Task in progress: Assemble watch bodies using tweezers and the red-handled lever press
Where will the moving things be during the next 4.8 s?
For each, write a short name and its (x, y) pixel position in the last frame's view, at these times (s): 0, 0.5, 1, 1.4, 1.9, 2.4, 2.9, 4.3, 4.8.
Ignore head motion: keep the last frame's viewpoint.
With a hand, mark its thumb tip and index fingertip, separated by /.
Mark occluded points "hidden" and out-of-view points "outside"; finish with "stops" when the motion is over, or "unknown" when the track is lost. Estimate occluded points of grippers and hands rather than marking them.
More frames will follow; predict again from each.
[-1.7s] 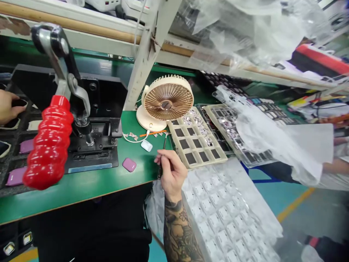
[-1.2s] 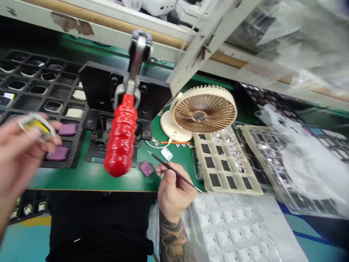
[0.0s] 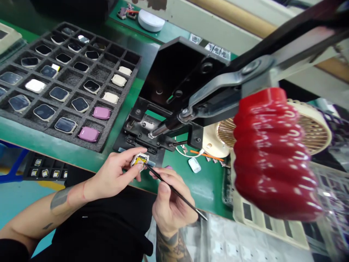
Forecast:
black tweezers: (176, 191) (169, 183) (177, 202) (242, 177) (214, 191) (212, 196) stops
cream watch body: (141, 160) (140, 159) (136, 158) (141, 165) (146, 172) (144, 169) (147, 169) (151, 179) (150, 177)
thin white film ring: hidden (135, 169) (146, 202) hidden hidden hidden hidden hidden hidden
left hand: (144, 166)/(148, 151) (143, 165)/(148, 149) (140, 161)/(145, 148) (137, 164)/(139, 149) (150, 177)/(151, 165) (147, 176)/(149, 162) (152, 174)/(149, 165) (157, 183)/(146, 187) (155, 178)/(145, 183)
right hand: (158, 182)/(160, 178) (162, 182)/(158, 178) (199, 200)/(188, 200) (228, 172)/(237, 164) (217, 201)/(226, 193) (282, 205)/(278, 200) (333, 220)/(317, 211) (159, 173)/(164, 178) (146, 183)/(156, 168)

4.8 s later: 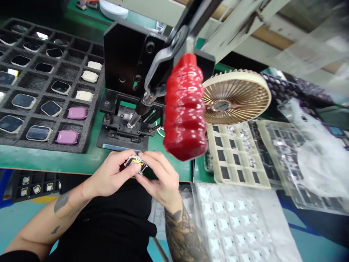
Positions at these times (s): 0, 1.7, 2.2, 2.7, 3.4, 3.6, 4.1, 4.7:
cream watch body: (136, 164) hidden hidden (132, 154) (135, 149) (132, 152) (136, 156) (136, 161)
cream watch back cover: hidden hidden hidden (248, 206) (132, 163) (142, 153) (136, 153) (136, 160)
right hand: (134, 170)/(138, 154) (225, 177)/(230, 177) (225, 173)/(230, 176) (249, 210)/(245, 195) (136, 168)/(132, 161) (142, 160)/(142, 152) (141, 159)/(140, 148) (141, 163)/(137, 152)

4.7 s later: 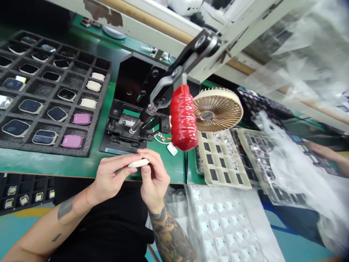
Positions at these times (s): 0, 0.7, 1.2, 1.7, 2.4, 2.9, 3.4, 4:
black tweezers: (187, 166) (187, 166) (187, 166) (187, 166) (187, 166) (187, 166) (186, 162) (186, 158)
red-handled press lever: (183, 119) (179, 118) outside outside outside (216, 62) (188, 120) (190, 110)
cream watch body: (139, 164) (126, 152) (117, 171) (114, 152) (127, 134) (127, 134) hidden hidden
cream watch body: hidden hidden (125, 133) (128, 139) (122, 156) (62, 90) (78, 81) (75, 81)
left hand: (136, 166)/(143, 155) (130, 158)/(128, 143) (117, 175)/(119, 160) (112, 157)/(117, 143) (130, 162)/(133, 153) (57, 89)/(61, 85) (70, 79)/(73, 76) (63, 78)/(70, 80)
right hand: (144, 165)/(140, 155) (168, 140)/(169, 94) (143, 154)/(137, 143) (131, 144)/(125, 135) (133, 163)/(128, 151) unknown

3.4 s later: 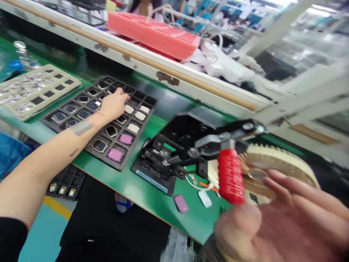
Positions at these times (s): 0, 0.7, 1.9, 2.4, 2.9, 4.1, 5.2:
black tweezers: (219, 221) (218, 218) hidden hidden hidden (223, 235) (192, 220)
red-handled press lever: (231, 176) (234, 170) stops
cream watch body: (129, 109) (126, 108) (128, 109) (128, 122) (129, 108) stops
cream watch body: hidden hidden hidden hidden hidden (125, 139) (152, 185)
left hand: (124, 107)/(126, 104) (121, 105)/(122, 107) (127, 112)/(128, 109) (130, 122)/(133, 123) (128, 105)/(130, 104) (125, 138)/(133, 127) (156, 189)/(156, 176)
right hand: (224, 191)/(268, 185) (218, 221)/(223, 213) unknown

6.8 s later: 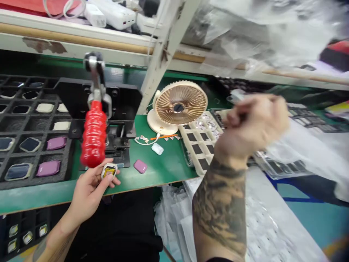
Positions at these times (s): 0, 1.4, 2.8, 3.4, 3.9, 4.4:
black tweezers: (243, 115) (136, 172) (164, 173) (178, 150) (170, 157) (170, 157)
cream watch body: (110, 171) (108, 167) (98, 165) (103, 171) (115, 173) (118, 171)
left hand: (112, 173)/(112, 160) (113, 174)/(112, 157) (99, 166)/(100, 155) (104, 172)/(104, 164) (120, 175)/(117, 164) (119, 175)/(120, 170)
right hand: (256, 97)/(227, 102) (124, 171)/(123, 168) (164, 171)/(162, 177) (172, 148)/(168, 141) (214, 155)/(210, 150) (222, 145)/(221, 143)

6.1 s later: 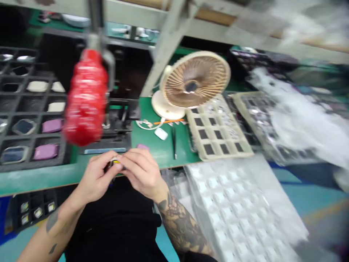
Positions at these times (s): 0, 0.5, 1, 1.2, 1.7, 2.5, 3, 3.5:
cream watch body: (116, 161) (114, 158) (112, 155) (118, 153) (117, 148) (117, 153) (108, 151) (95, 163)
cream watch back cover: hidden hidden (230, 178) (183, 167) (113, 164) (117, 150) hidden hidden
right hand: (118, 169)/(113, 158) (223, 180)/(220, 171) (235, 180)/(227, 173) (188, 171)/(186, 161) (117, 170)/(108, 164) (124, 154)/(122, 145) (125, 145)/(128, 122) unknown

